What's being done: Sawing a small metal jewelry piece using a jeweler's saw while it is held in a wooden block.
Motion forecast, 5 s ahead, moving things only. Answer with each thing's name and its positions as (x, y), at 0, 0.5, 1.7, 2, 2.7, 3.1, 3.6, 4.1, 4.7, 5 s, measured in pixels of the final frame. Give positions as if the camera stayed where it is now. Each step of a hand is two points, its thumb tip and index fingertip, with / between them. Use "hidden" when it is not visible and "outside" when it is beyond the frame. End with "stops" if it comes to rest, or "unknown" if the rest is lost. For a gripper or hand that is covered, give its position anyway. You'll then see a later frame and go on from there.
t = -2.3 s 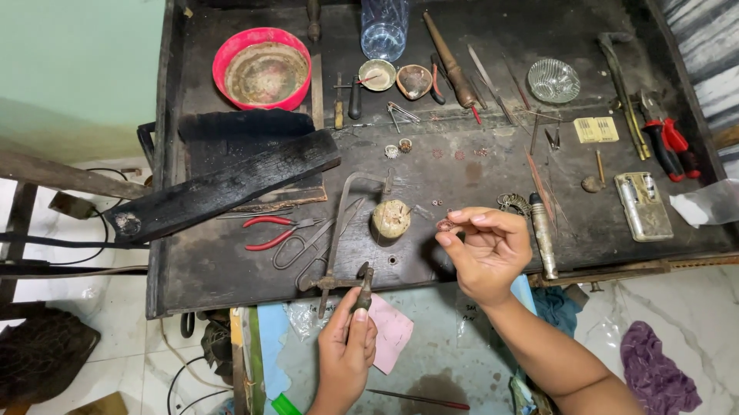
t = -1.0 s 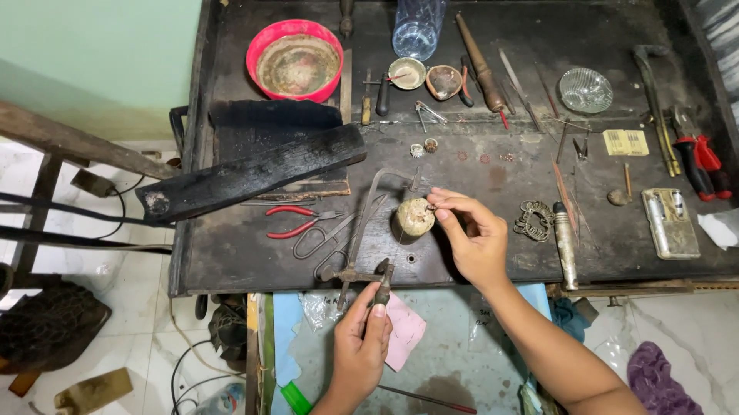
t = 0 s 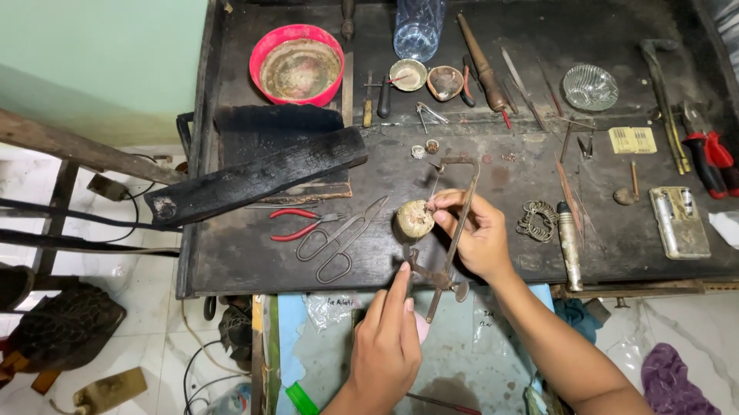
left hand: (407, 305)/(404, 266) (408, 303)/(405, 266) (405, 303)/(404, 269) (403, 301)/(402, 268) (400, 301)/(402, 267) (409, 294)/(409, 258) (415, 285)/(414, 249) (415, 283)/(415, 248) (410, 291)/(411, 255) (407, 298)/(406, 261)

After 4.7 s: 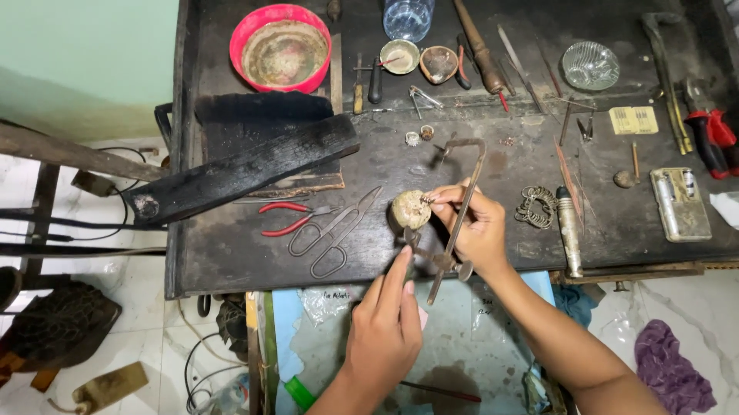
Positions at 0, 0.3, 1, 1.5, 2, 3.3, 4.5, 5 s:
jeweler's saw: (461, 214) (461, 216) (467, 224) (469, 212) (467, 211) (461, 246) (466, 242) (471, 226)
left hand: (406, 287)/(406, 250) (403, 295)/(402, 257) (405, 297)/(403, 263) (408, 285)/(407, 251) (410, 280)/(409, 245) (398, 317)/(400, 282) (398, 320)/(405, 282) (411, 300)/(408, 263)

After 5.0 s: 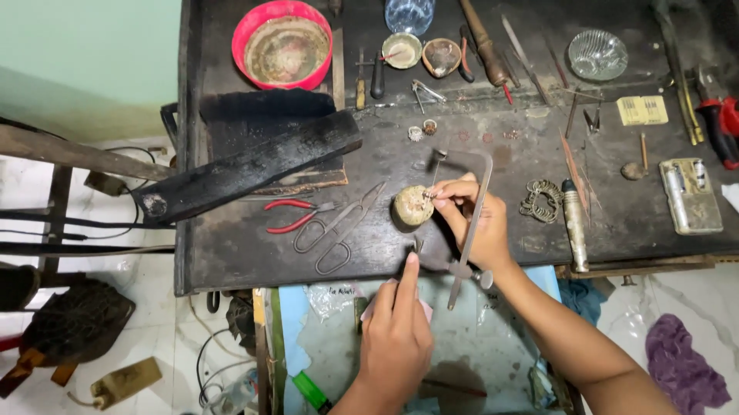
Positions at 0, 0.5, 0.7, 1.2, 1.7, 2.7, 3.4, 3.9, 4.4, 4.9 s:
jeweler's saw: (475, 221) (474, 219) (466, 240) (469, 228) (449, 233) (374, 224) (364, 225) stops
left hand: (415, 295)/(411, 259) (412, 294)/(407, 261) (402, 316)/(401, 280) (409, 301)/(405, 268) (403, 308)/(399, 273) (394, 309)/(396, 278) (384, 314)/(389, 283) (387, 307)/(390, 276) stops
right hand: (437, 199)/(438, 197) (437, 198)/(438, 197) (437, 196)/(438, 198) (438, 199)/(439, 199) (438, 199)/(440, 198) (438, 198)/(439, 199) (438, 200)/(439, 198) (437, 200)/(438, 199) (439, 200)/(447, 192) (440, 200)/(453, 192)

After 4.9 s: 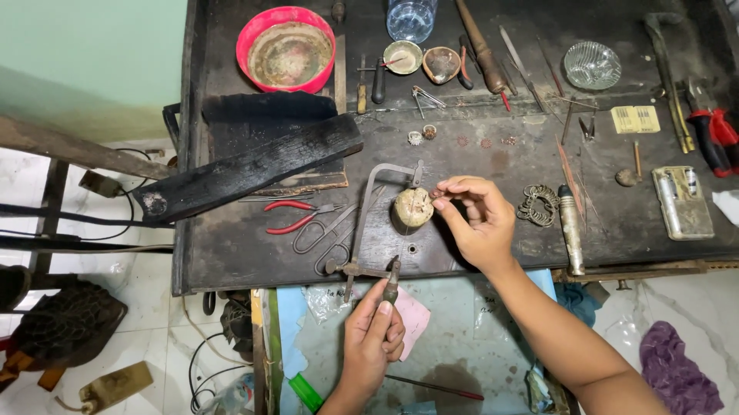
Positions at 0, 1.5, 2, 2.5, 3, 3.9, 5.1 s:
jeweler's saw: (360, 224) (361, 223) (362, 224) (443, 230) (457, 213) (459, 213) (470, 204)
small metal jewelry piece: (438, 194) (459, 217) (443, 198) (428, 194) stops
left hand: (388, 306)/(388, 277) (388, 306)/(389, 276) (389, 307)/(389, 277) (398, 307)/(391, 272) (405, 286)/(405, 254) (407, 286)/(408, 253) (415, 280)/(415, 243)
right hand: (439, 201)/(451, 192) (458, 225)/(483, 217) (451, 203)/(453, 198) (433, 200)/(437, 197) stops

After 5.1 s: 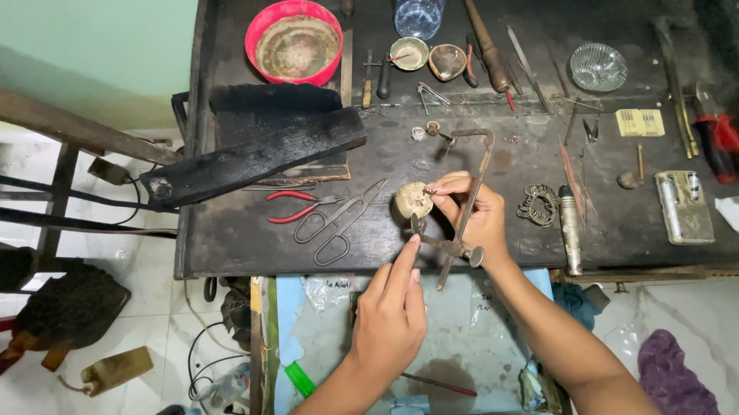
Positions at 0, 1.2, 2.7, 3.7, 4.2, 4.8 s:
jeweler's saw: (470, 202) (467, 200) (469, 219) (465, 226) (460, 233) (445, 228)
left hand: (412, 275)/(414, 239) (407, 272)/(410, 236) (404, 283)/(403, 262) (397, 296)/(401, 264) (395, 305)/(399, 272) (394, 297)/(395, 265)

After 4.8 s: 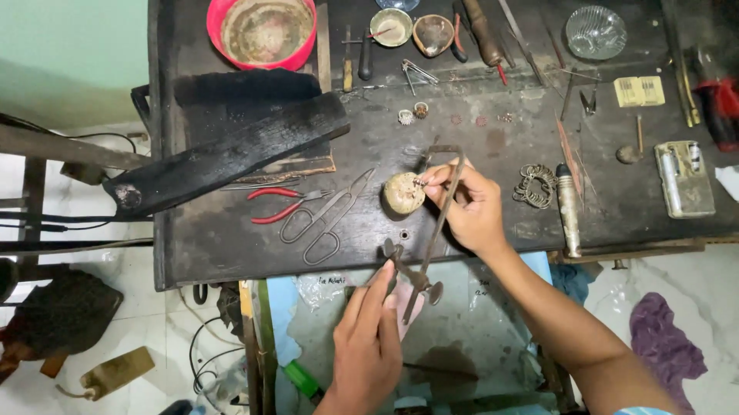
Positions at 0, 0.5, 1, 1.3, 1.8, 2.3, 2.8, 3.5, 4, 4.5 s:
jeweler's saw: (440, 222) (398, 208) (364, 206) (363, 204) (361, 218) (459, 214) (458, 210) (456, 210) (454, 205) (465, 195)
left hand: (390, 299)/(389, 265) (388, 289)/(390, 261) (382, 297)/(387, 267) (381, 295)/(387, 266) (378, 311)/(379, 285) (396, 285)/(396, 254) (396, 282)/(396, 251) (397, 283)/(395, 251) (397, 287)/(394, 250) (408, 274)/(404, 237)

